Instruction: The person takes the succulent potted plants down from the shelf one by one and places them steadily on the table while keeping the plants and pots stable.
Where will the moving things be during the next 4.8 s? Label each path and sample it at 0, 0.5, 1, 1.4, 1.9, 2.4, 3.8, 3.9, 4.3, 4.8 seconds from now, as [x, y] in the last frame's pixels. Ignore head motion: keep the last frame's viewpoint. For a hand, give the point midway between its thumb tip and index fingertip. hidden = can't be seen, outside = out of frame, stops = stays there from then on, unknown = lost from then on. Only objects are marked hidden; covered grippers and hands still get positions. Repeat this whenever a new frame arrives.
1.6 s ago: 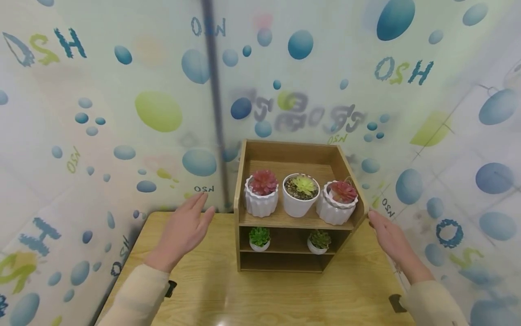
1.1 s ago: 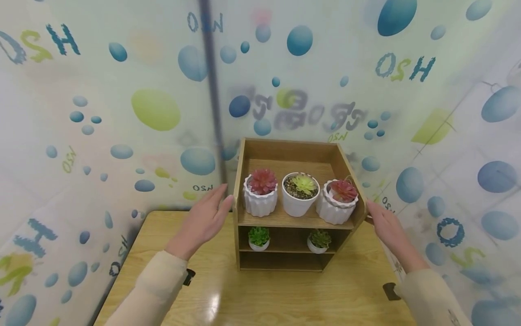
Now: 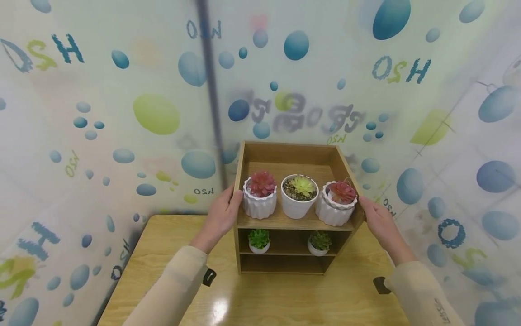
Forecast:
small wooden tiered shelf: [293, 207] [293, 207] [293, 208] [292, 207] [287, 208] [283, 208] [273, 208] stops
left hand: [235, 184] [235, 185] [234, 185] [234, 185] [228, 186] [221, 187] [209, 187] stops
right hand: [357, 196] [355, 205] [359, 209] [358, 209] [349, 199] [343, 207] [334, 196] [331, 200] [340, 202] [336, 194]

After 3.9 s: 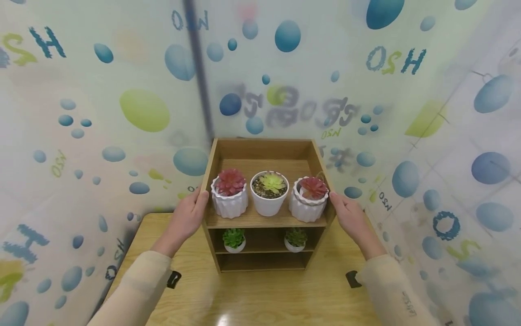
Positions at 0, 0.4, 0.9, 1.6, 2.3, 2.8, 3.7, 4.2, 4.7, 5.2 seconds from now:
left hand: [200, 185] [201, 185] [201, 185] [201, 183] [214, 173] [231, 179] [234, 187] stops

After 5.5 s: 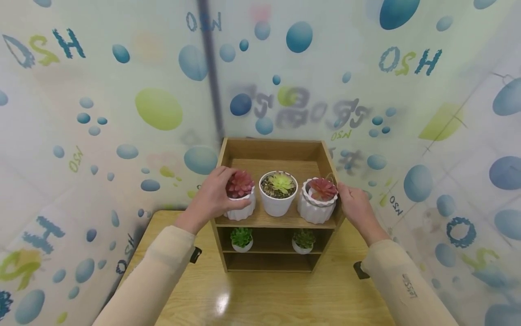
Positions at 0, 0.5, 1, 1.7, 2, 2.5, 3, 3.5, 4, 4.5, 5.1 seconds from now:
red succulent in ribbed white pot: [239, 195] [238, 198] [236, 203] [233, 213] [231, 220] [227, 229] [225, 238] [224, 246] [223, 252] [223, 257] [222, 261]
left hand: [241, 189] [239, 193] [238, 199] [236, 208] [234, 214] [229, 223] [227, 233] [226, 242] [226, 248] [226, 253] [225, 258]

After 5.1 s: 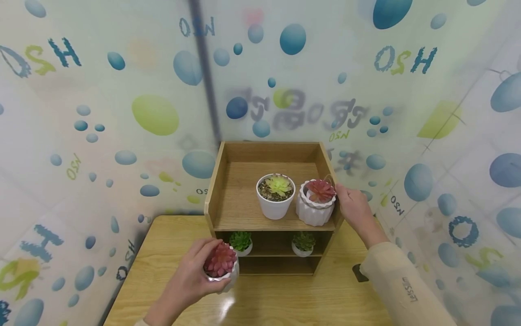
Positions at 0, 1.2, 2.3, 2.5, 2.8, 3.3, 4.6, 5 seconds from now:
red succulent in ribbed white pot: [221, 265] [222, 274] [225, 279] [225, 280] [226, 282] stops
left hand: [223, 262] [223, 270] [226, 276] [226, 278] stops

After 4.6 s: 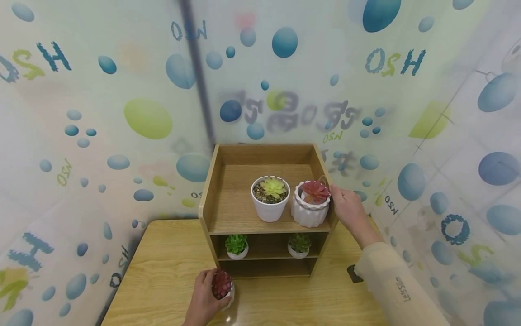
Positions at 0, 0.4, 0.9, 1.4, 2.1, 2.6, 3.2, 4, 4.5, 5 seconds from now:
left hand: [221, 285] [220, 285] [221, 287] [220, 287] [220, 286] [219, 282] [222, 276] [226, 270] [229, 266] [232, 257]

